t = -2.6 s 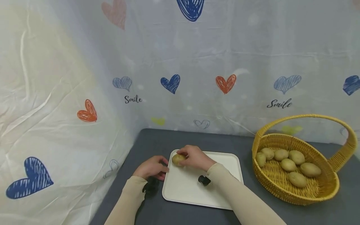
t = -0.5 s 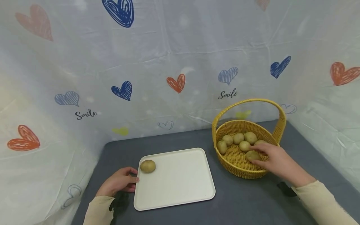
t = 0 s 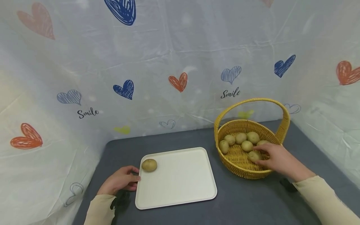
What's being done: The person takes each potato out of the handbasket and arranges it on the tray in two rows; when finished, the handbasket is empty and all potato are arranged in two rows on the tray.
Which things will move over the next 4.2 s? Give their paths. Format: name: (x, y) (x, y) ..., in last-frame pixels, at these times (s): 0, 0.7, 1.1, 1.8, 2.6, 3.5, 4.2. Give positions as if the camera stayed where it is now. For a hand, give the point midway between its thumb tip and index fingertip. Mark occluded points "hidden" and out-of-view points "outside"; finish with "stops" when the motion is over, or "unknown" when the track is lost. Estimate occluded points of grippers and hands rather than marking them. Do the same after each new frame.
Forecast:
small round potato: (255, 156) (255, 156) (254, 157) (228, 149) (172, 160) (167, 163) (166, 164)
right hand: (252, 156) (252, 157) (252, 157) (224, 149) (168, 162) (163, 164) (163, 164)

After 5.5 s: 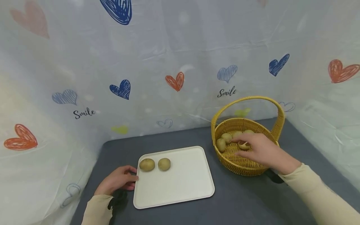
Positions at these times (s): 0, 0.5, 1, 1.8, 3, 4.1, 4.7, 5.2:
plump oval potato: hidden (262, 144) (260, 143) (259, 145) (188, 159) (179, 161) stops
right hand: (232, 149) (257, 145) (257, 144) (255, 145) (186, 160) (176, 160) stops

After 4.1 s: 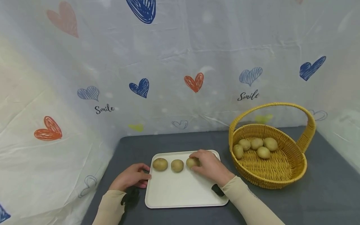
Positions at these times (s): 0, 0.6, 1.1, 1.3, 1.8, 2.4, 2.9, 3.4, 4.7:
right hand: (190, 163) (190, 163) (191, 163) (191, 162) (191, 161) (222, 160) (264, 142) (265, 140) (261, 144)

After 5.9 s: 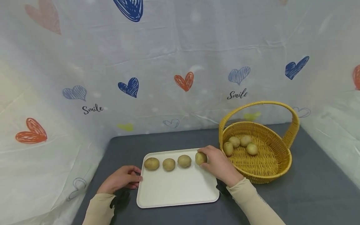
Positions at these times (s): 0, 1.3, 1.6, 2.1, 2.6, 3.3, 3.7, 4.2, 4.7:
right hand: (199, 158) (199, 159) (198, 158) (199, 158) (198, 159) (200, 159) (205, 156) (245, 140) (230, 145)

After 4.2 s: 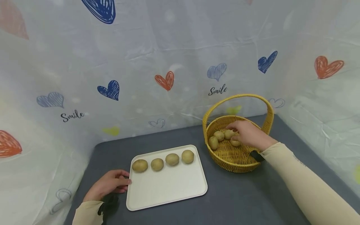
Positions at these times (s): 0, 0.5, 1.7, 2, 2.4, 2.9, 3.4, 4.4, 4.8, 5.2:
small oval potato: (213, 143) (213, 143) (214, 145) (216, 146) (220, 143) (203, 152) (151, 175) (137, 184) stops
right hand: (227, 134) (214, 139) (213, 147) (215, 148) (217, 144) (201, 153) (147, 176) (133, 184) (134, 185) (147, 177)

